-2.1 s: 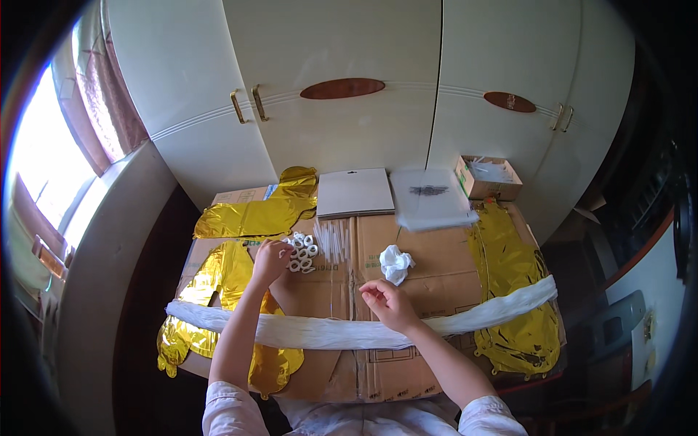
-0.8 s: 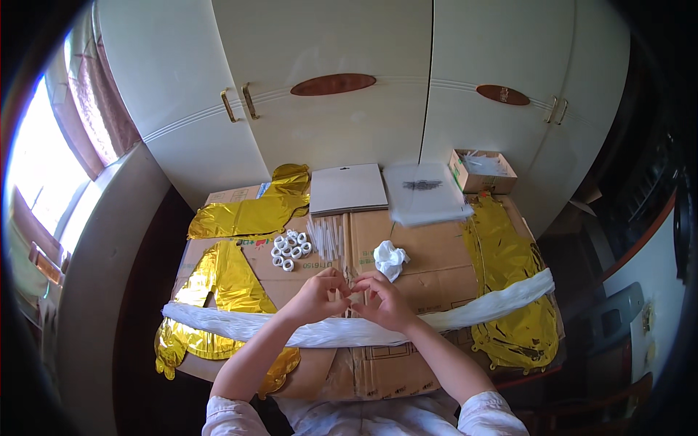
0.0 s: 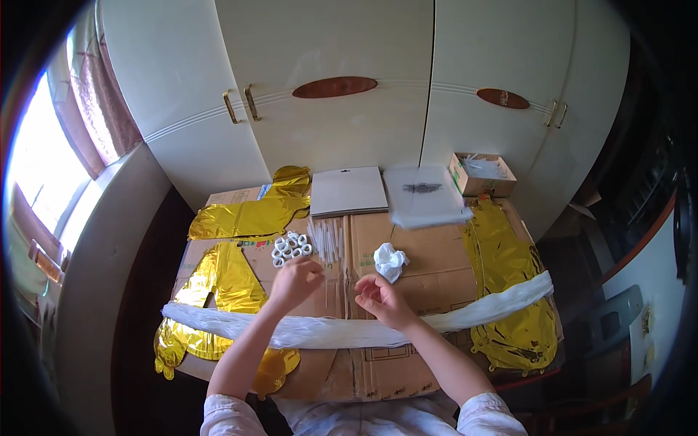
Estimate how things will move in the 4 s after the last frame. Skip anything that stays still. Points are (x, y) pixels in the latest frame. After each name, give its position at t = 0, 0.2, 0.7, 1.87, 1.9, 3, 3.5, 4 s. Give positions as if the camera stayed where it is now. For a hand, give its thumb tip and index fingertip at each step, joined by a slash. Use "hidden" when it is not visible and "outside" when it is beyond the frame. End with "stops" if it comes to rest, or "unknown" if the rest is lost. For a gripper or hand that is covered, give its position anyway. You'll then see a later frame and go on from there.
left hand: (321, 275)/(316, 274) (295, 263)/(293, 263) (303, 276)/(305, 262) (289, 276)/(288, 265) (289, 277)/(289, 267) (286, 266)/(274, 246) (282, 268)/(273, 250) (331, 320)/(330, 316)
right hand: (357, 299)/(359, 288) (356, 300)/(358, 286) (356, 301)/(358, 289) (360, 298)/(358, 294) (360, 299)/(359, 294) (359, 301)/(357, 297) (357, 300)/(355, 297) (353, 311)/(353, 308)

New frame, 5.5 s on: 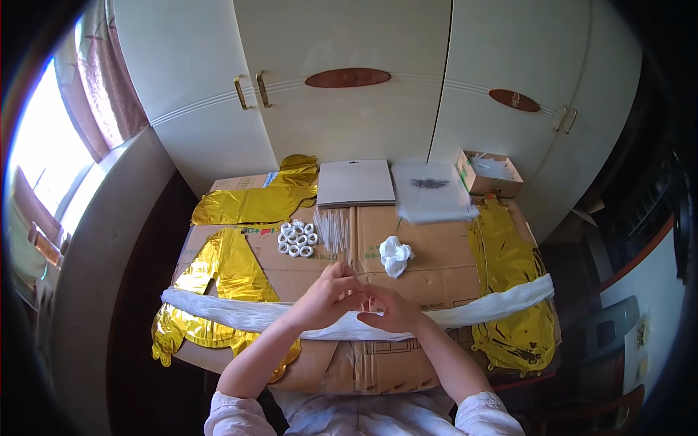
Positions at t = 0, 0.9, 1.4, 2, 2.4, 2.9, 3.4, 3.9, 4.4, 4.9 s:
white ribbon strand wound into a coil: (358, 304) (348, 299) (352, 269) (359, 280) (354, 271) (344, 275) (350, 279) (351, 245) (362, 267) (365, 268)
left hand: (360, 300)/(362, 295) (331, 253)/(329, 243) (342, 258)/(344, 224) (336, 257)/(334, 260) (338, 253)/(338, 252) (348, 275)/(357, 271) (337, 279)/(349, 285) (344, 255)/(357, 244) (350, 262)/(358, 259) (352, 266)/(365, 265)
right hand: (358, 314)/(355, 299) (396, 287)/(389, 294) (379, 302)/(377, 309) (386, 297)/(383, 302) (376, 286)/(376, 283) (375, 273)/(374, 270) (367, 272)/(372, 271) (361, 285)/(363, 280) (372, 274)/(371, 272) (369, 264)/(369, 260)

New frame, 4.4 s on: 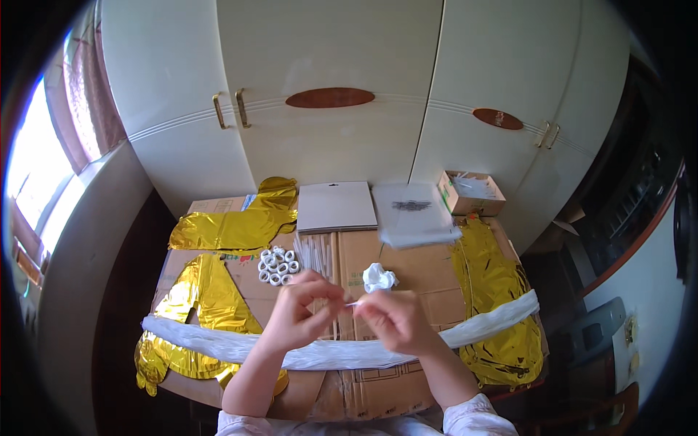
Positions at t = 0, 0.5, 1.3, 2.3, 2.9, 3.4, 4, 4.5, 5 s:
white ribbon strand wound into a coil: (347, 304) (350, 305) (353, 313) (355, 309) (352, 296) (345, 289) (346, 287) (358, 302) (315, 268)
left hand: (334, 299)/(342, 295) (337, 305)/(351, 302) (340, 317)/(353, 318) (344, 313)/(356, 313) (350, 306)/(355, 303) (332, 294)/(341, 297) (341, 298)/(352, 291) (354, 310)/(348, 291) (305, 274)/(301, 265)
right hand: (358, 312)/(357, 310) (354, 300)/(354, 296) (364, 294)/(364, 292) (357, 292)/(362, 288) (360, 294)/(360, 288) (365, 280)/(364, 267) (365, 300)/(349, 280) (362, 302)/(349, 291) (322, 262)/(314, 262)

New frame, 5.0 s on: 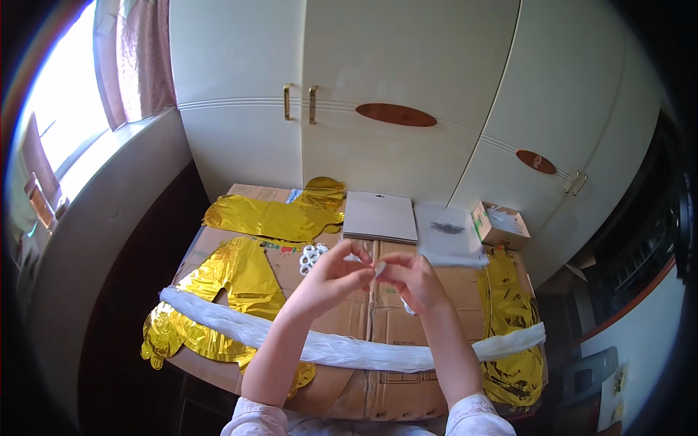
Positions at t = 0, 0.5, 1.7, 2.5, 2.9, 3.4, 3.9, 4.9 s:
white ribbon strand wound into a coil: (378, 268) (336, 249) (332, 254) stops
white ribbon strand wound into a coil: hidden hidden (354, 337) (357, 328) (390, 343) (383, 345) (379, 348) (376, 321)
left hand: (372, 271)/(368, 263) (228, 219)/(228, 220) (272, 224)/(273, 225) (378, 293)/(375, 288) (385, 344)/(375, 346) (383, 352)/(385, 348) (379, 344)/(375, 350) (321, 287)/(311, 299)
right hand: (385, 264)/(376, 262) (338, 246)/(337, 243) (358, 333)/(360, 333) (364, 331)/(365, 324) (396, 345)/(399, 350) (391, 346)/(384, 345) (389, 360)/(380, 352) (421, 334)/(420, 341)

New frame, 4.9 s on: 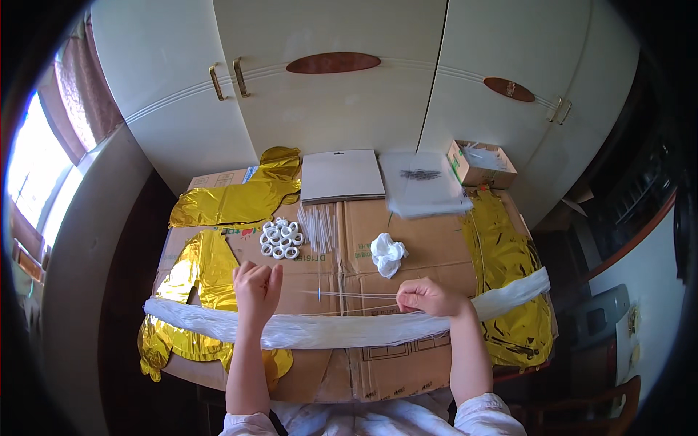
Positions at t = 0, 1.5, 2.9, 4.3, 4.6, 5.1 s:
white ribbon strand wound into a coil: (344, 294) (342, 301) (336, 298) (300, 265) (311, 313) (303, 318)
left hand: (277, 267)/(271, 281) (298, 281)/(292, 294) (308, 279)/(307, 280) (279, 269)/(299, 264) (307, 301)/(309, 314) (298, 302)/(294, 323)
right hand: (398, 301)/(400, 309) (389, 309)/(389, 312) (374, 319)/(373, 321) (366, 314)/(365, 312) (377, 294)/(373, 297) (371, 304)/(368, 305)

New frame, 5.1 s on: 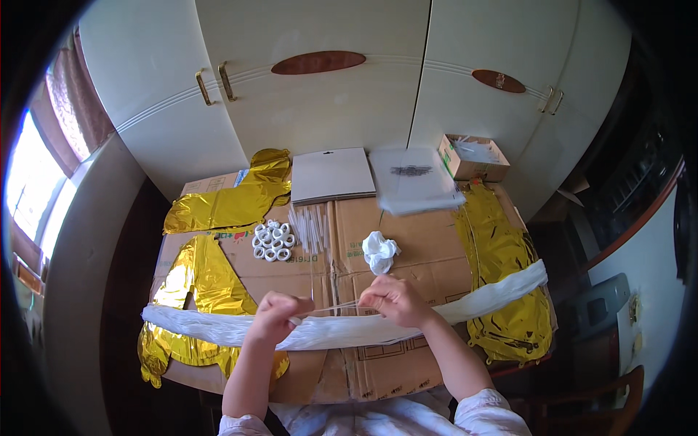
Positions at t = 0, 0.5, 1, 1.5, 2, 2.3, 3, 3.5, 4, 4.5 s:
white ribbon strand wound into a coil: (297, 319) (308, 311) (336, 292) (345, 315) (349, 316) (339, 297) (342, 286) (341, 287) (342, 306) (341, 310)
left hand: (291, 303)/(287, 325) (297, 308)/(315, 307) (329, 306)/(341, 298) (337, 318)/(346, 320) (339, 319)/(350, 320) (331, 311)/(345, 295) (333, 314)/(342, 280) (335, 316)/(345, 283) (342, 313)/(342, 305) (335, 311)/(345, 311)
right hand: (365, 303)/(362, 304) (359, 305)/(357, 307) (353, 316)/(351, 317) (351, 316)/(348, 313) (358, 300)/(358, 300) (347, 315)/(346, 311) (342, 315)/(349, 308) (350, 305)/(350, 308) (354, 306)/(357, 305) (348, 308)/(351, 306)

